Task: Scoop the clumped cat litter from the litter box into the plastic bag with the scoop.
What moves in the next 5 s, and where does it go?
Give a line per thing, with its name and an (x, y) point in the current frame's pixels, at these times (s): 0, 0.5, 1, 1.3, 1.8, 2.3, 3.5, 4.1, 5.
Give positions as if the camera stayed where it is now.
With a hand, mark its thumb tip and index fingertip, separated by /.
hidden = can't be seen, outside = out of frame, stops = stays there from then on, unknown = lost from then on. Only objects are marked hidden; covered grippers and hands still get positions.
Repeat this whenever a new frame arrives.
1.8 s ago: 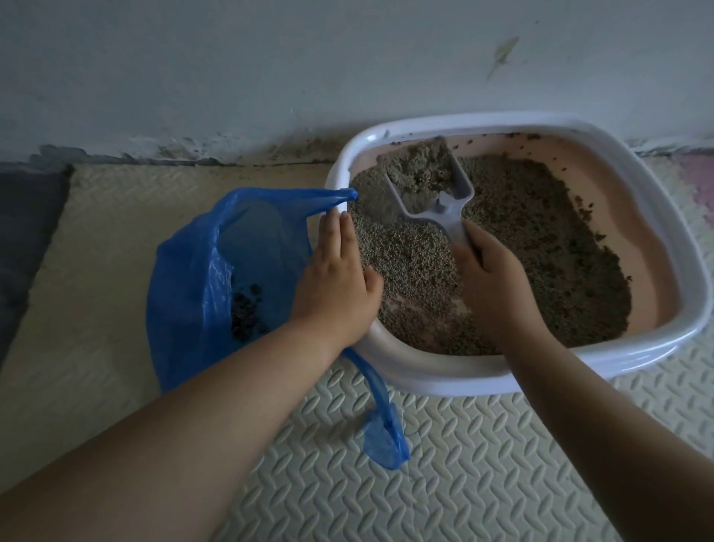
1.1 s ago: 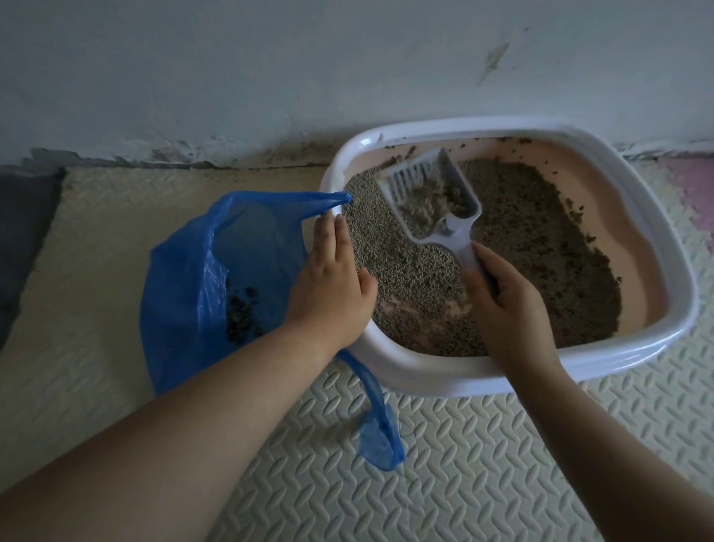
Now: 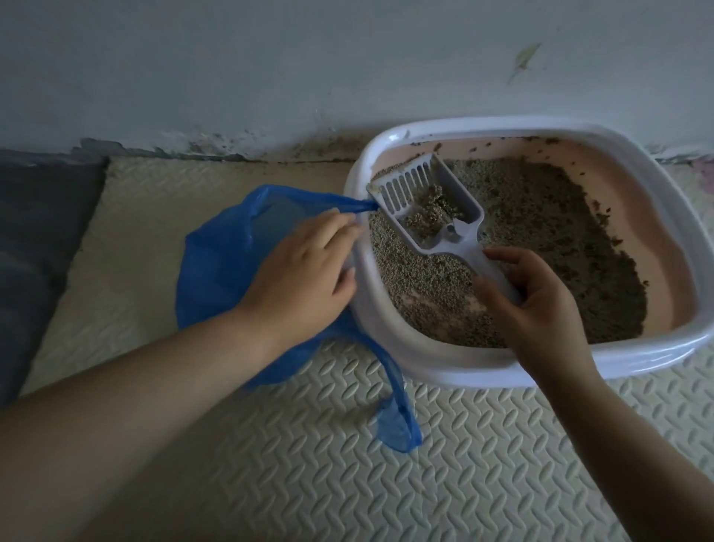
gray slotted litter scoop: (446, 228) (361, 271) (284, 270) (276, 266) (276, 280) (348, 272) (476, 197) (477, 210) (454, 201)
blue plastic bag: (245, 274) (270, 302) (260, 301) (254, 300) (258, 300) (271, 302) (261, 279) stops
left hand: (349, 267)/(356, 223) (236, 259)/(231, 211) (216, 280)/(217, 220) (206, 282)/(204, 220) (212, 279)/(206, 214) (246, 259)/(247, 213) (394, 247)/(368, 189) stops
right hand: (474, 281)/(479, 258) (410, 318)/(401, 289) (339, 299)/(305, 269) (341, 299)/(302, 269) (340, 302)/(305, 279) (410, 309)/(384, 276) (485, 222)/(485, 229) (494, 254)/(495, 246) (471, 214)/(472, 230)

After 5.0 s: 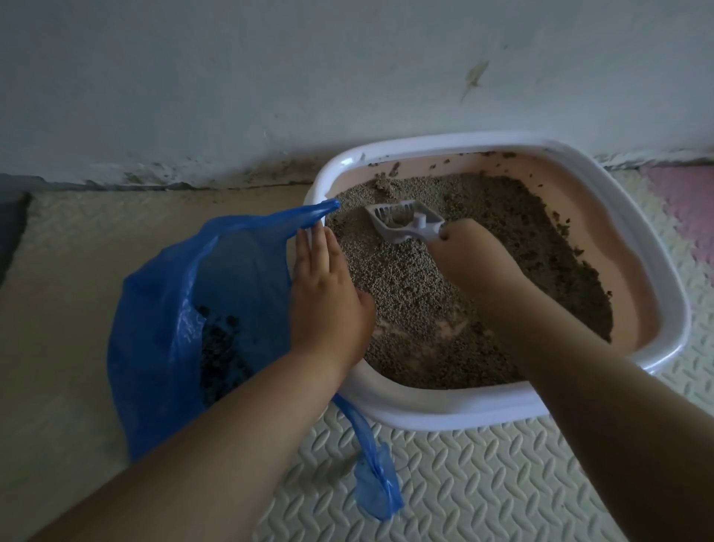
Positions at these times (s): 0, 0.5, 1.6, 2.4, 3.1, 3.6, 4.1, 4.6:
gray slotted litter scoop: (415, 226) (408, 213) (457, 241) (302, 325) (212, 335) (227, 349) (381, 313) (475, 352)
blue plastic bag: (206, 326) (206, 326) (206, 326) (206, 326) (189, 360) (183, 368) (203, 339) (203, 339)
left hand: (357, 281)/(322, 220) (356, 280)/(321, 220) (358, 279)/(321, 220) (153, 345)/(156, 285) (142, 359)/(133, 278) (150, 353)/(132, 271) (258, 306)/(254, 250) (345, 300)/(330, 243)
right hand: (434, 238)/(436, 256) (424, 241)/(424, 249) (475, 304)/(472, 282) (370, 382)/(343, 371) (302, 364)/(259, 328) (294, 362)/(262, 336) (445, 349)/(425, 330) (501, 352)/(511, 368)

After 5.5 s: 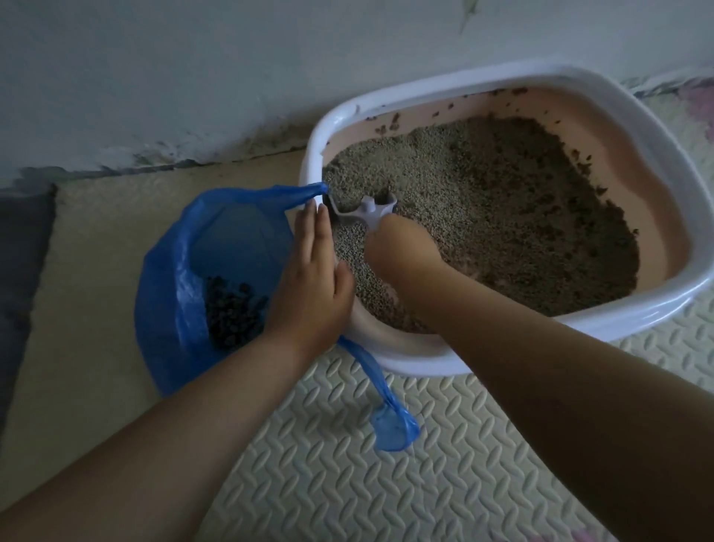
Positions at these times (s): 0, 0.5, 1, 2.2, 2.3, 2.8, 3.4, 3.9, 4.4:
gray slotted litter scoop: (366, 211) (377, 182) (441, 194) (377, 200) (377, 199) (406, 187) (420, 204) (527, 236) (525, 236)
left hand: (341, 255)/(323, 199) (344, 259)/(323, 199) (345, 256)/(323, 199) (342, 256)/(323, 200) (344, 259)/(324, 200) (343, 258)/(323, 200) (344, 256)/(322, 199) (373, 241)/(342, 183) (385, 243)/(352, 185)
right hand: (378, 234)/(379, 223) (392, 217)/(401, 224) (453, 252)/(466, 241) (392, 202)/(409, 225) (393, 218)/(400, 233) (424, 225)/(430, 235) (448, 258)/(446, 245) (549, 256)/(570, 289) (562, 242)/(576, 265)

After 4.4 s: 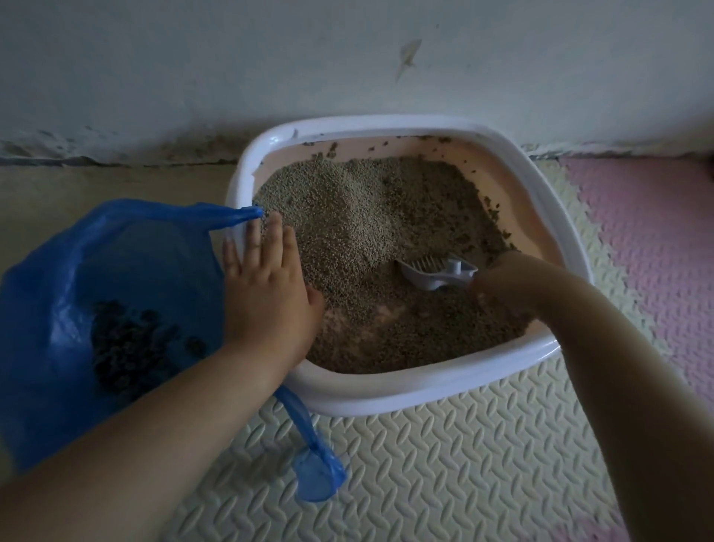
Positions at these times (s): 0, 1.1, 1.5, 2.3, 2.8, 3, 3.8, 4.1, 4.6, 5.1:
gray slotted litter scoop: (448, 274) (428, 193) (444, 225) (427, 235) (425, 237) (419, 242) (285, 304) (188, 348) (101, 341) (121, 345)
blue plastic bag: (112, 324) (112, 324) (112, 324) (112, 324) (112, 324) (112, 324) (112, 324) (84, 372) (81, 368) (88, 364)
left hand: (318, 274)/(286, 212) (312, 270)/(285, 208) (312, 271)/(285, 209) (310, 272)/(285, 210) (311, 273)/(284, 212) (310, 272)/(285, 211) (79, 341)/(83, 273) (41, 351)/(13, 265) (14, 374)/outside (22, 367)/outside
right hand: (479, 282)/(489, 304) (437, 227)/(438, 257) (455, 270)/(446, 284) (446, 279)/(438, 282) (446, 284)/(438, 285) (442, 292)/(435, 281) (356, 353)/(337, 331) (262, 369)/(238, 365) (174, 344)/(127, 308) (199, 351)/(158, 322)

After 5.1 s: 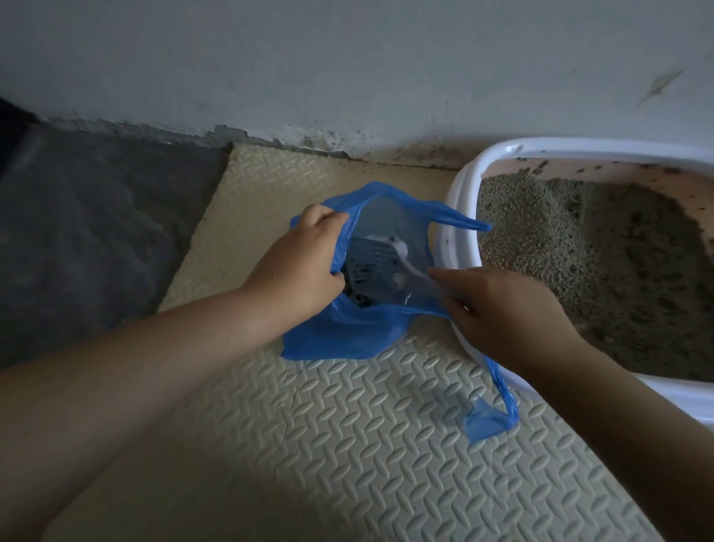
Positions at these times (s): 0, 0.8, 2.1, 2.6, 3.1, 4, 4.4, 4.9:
gray slotted litter scoop: (396, 272) (634, 272) (633, 231) (652, 254) outside (690, 349) (693, 336) (690, 282)
blue plastic bag: (361, 282) (383, 247) stops
left hand: (341, 268)/(345, 204) (494, 256)/(490, 209) (501, 252)/(486, 199) (501, 255)/(485, 202) (511, 268)/(515, 221) (520, 265)/(521, 214) (522, 263)/(523, 213) (516, 262)/(521, 214)
right hand: (446, 290)/(421, 263) (681, 321)/(671, 299) (636, 287)/(647, 311) (665, 321)/(673, 344) outside outside outside (707, 294)/outside

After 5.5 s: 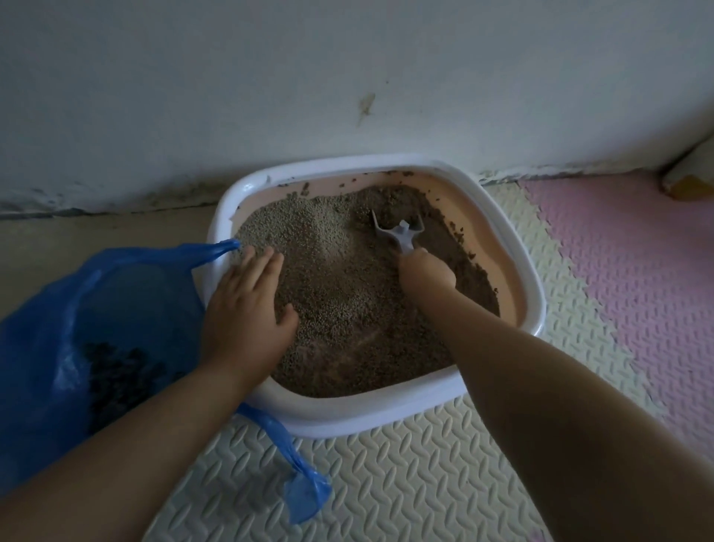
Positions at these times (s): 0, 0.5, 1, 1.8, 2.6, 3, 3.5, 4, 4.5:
gray slotted litter scoop: (402, 229) (399, 252) (395, 262) (395, 274) (439, 306) (392, 264) (373, 231) (380, 244) (380, 258)
left hand: (288, 300)/(277, 250) (279, 300)/(270, 251) (273, 300)/(261, 250) stops
right hand: (420, 273)/(410, 256) (420, 301)/(435, 317) (411, 319)/(421, 335) (421, 320)/(433, 342) (468, 321)/(482, 339) (414, 283)/(427, 304) (393, 265)/(393, 266) (396, 289)/(409, 295) (400, 309)/(415, 324)

